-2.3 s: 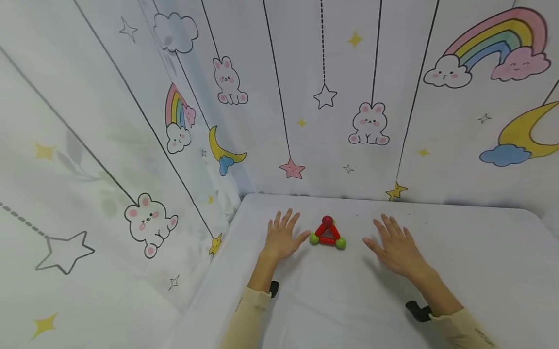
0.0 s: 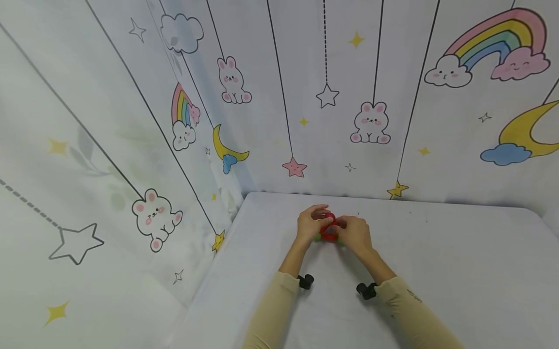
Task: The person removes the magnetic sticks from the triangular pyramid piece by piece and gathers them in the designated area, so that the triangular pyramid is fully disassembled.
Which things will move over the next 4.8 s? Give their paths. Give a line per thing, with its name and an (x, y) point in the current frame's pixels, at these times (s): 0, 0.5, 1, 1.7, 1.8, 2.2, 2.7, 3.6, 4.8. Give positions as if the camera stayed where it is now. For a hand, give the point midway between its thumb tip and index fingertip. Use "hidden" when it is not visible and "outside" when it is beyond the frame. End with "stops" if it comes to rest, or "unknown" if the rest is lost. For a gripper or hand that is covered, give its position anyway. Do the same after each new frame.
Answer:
red and green magnetic pyramid frame: (329, 235) (330, 234) (330, 232) (332, 233) (332, 233) (333, 234) (333, 235) (336, 235) (371, 239)
red magnetic ball: (331, 217) (331, 217) (322, 213) (312, 214) (311, 215) (306, 218) (303, 223) (305, 229) (322, 235)
red magnetic stick: hidden hidden (327, 218) (321, 218) (320, 218) (318, 219) (316, 222) (317, 226) (331, 232)
red magnetic stick: (324, 228) (324, 227) (320, 226) (316, 227) (315, 227) (313, 229) (311, 232) (314, 236) (329, 241)
left hand: (333, 213) (330, 212) (321, 210) (311, 211) (310, 212) (305, 214) (301, 220) (302, 225) (321, 228)
right hand: (336, 225) (337, 224) (339, 225) (349, 226) (350, 226) (359, 228) (366, 234) (371, 233) (337, 238)

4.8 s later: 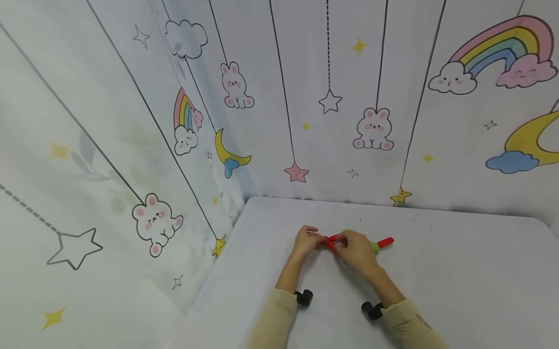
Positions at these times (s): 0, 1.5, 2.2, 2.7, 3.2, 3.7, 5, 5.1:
red and green magnetic pyramid frame: (374, 246) (369, 244) (364, 238) (365, 240) (360, 236) (359, 236) (368, 247) (368, 247)
red magnetic ball: (323, 241) (325, 240) (318, 237) (315, 235) (312, 234) (310, 233) (317, 236) (317, 236)
red magnetic stick: (333, 238) (337, 236) (329, 235) (328, 235) (324, 235) (322, 234) (328, 237) (328, 238)
red magnetic stick: (331, 247) (332, 246) (334, 247) (336, 246) (335, 247) (335, 247) (348, 256) (348, 256)

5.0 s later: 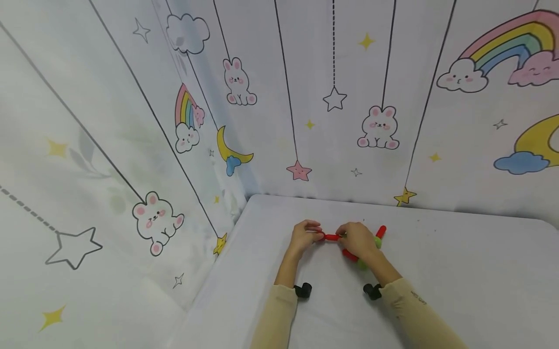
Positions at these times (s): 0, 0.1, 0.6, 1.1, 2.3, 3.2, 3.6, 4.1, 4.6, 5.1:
red magnetic ball: (320, 236) (320, 236) (320, 234) (306, 226) (302, 216) stops
left hand: (324, 231) (323, 231) (320, 229) (308, 222) (303, 213) (306, 213) (306, 213) (303, 211) (304, 208) (327, 221)
right hand: (341, 239) (341, 239) (342, 240) (345, 240) (345, 241) (345, 241) (346, 240) (347, 239) (351, 240) (352, 242)

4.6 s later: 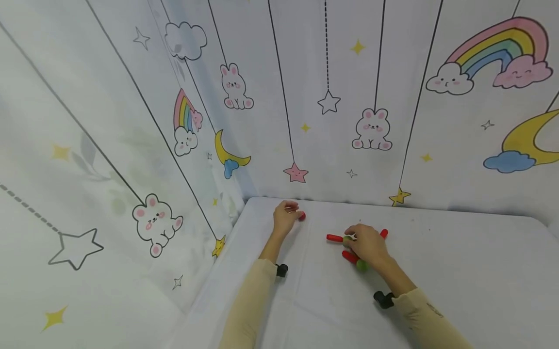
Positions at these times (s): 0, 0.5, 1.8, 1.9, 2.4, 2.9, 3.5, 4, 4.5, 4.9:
red magnetic stick: (335, 238) (335, 238) (336, 238) (336, 238) (336, 239) (334, 239) (318, 232) (315, 229) (307, 228) (299, 226)
left hand: (301, 209) (324, 221) (331, 232) (331, 231) (331, 232) (328, 231) (314, 227) (310, 224) (302, 221) (294, 220)

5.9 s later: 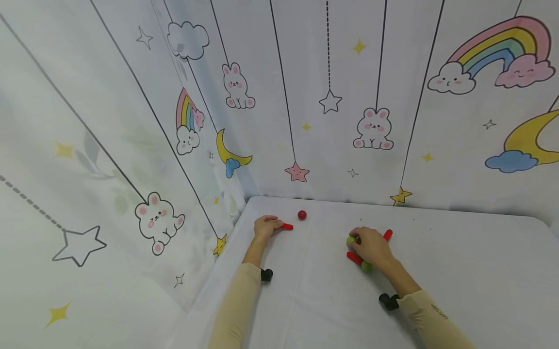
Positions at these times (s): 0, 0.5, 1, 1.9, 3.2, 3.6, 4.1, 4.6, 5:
left hand: (281, 220) (280, 221) (278, 219) (299, 216) (350, 248) (356, 250) (352, 249) stops
right hand: (352, 242) (354, 243) (364, 255) (371, 267) stops

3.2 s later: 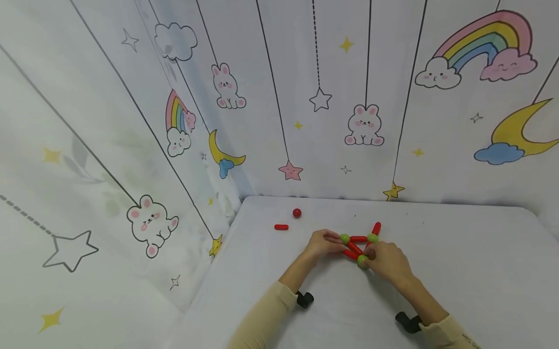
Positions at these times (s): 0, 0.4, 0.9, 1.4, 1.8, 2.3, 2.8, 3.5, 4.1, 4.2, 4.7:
red magnetic stick: (350, 254) (352, 254) (351, 253) (350, 254) (350, 253) (327, 240) (319, 236) (302, 234) (288, 232) (286, 232) (280, 230)
left hand: (344, 244) (350, 245) (346, 245) (344, 243) (344, 242) (321, 230) (313, 229) (294, 227) (280, 227) (278, 227) (273, 226)

